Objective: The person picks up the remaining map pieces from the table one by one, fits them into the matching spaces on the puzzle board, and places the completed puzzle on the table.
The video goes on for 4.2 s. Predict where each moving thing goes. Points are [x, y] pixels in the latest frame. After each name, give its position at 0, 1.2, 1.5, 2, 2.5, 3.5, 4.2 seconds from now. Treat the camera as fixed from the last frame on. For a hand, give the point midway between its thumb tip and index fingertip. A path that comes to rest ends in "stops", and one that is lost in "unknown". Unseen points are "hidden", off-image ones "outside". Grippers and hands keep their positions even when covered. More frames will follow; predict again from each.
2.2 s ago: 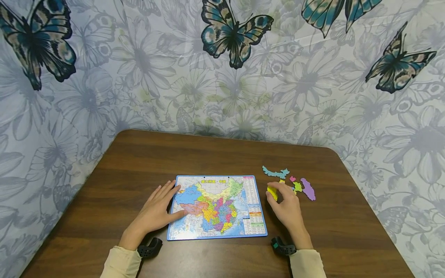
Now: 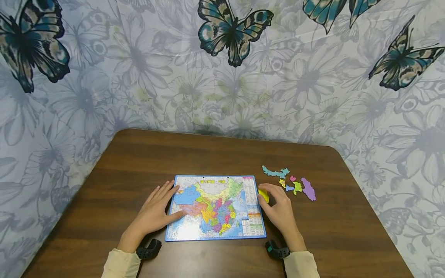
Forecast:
yellow map puzzle piece: [264, 195] [259, 196] [255, 194] [253, 193] [250, 191] [244, 190] [241, 188]
right hand: [259, 194] [254, 194] [250, 193] [248, 192] [245, 191] [240, 189] [236, 189]

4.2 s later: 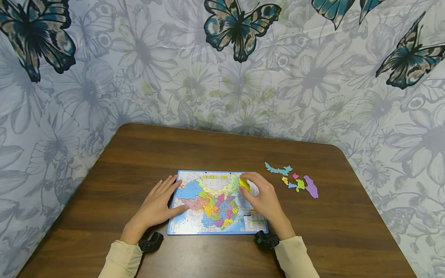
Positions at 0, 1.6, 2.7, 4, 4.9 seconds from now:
yellow map puzzle piece: [244, 184] [233, 185] [226, 188] [217, 193] [211, 195]
right hand: [240, 184] [228, 187] [221, 190] [212, 195] [206, 198]

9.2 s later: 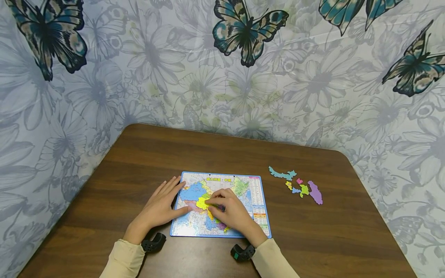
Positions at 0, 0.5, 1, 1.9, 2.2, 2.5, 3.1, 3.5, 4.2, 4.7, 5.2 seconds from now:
right hand: [206, 209] [208, 206] [208, 207] [208, 207] [210, 204] [213, 201] [226, 193] [236, 189] [253, 182] [267, 178] [281, 175]

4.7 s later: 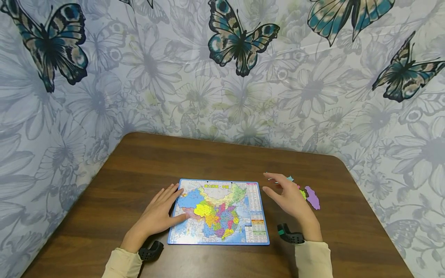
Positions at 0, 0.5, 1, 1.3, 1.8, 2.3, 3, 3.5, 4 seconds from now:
right hand: [264, 183] [277, 180] [291, 177] [297, 178] [307, 182] [313, 189] [314, 195] stops

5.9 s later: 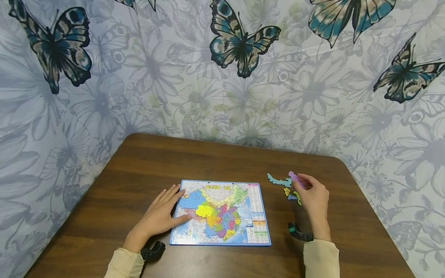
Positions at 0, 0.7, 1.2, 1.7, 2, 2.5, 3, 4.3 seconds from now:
purple map puzzle piece: [297, 180] [287, 178] [277, 177] [268, 177] [262, 179] [252, 183] [243, 186] [223, 201]
right hand: [297, 179] [287, 177] [277, 177] [267, 179] [260, 180] [249, 183] [240, 186] [218, 202]

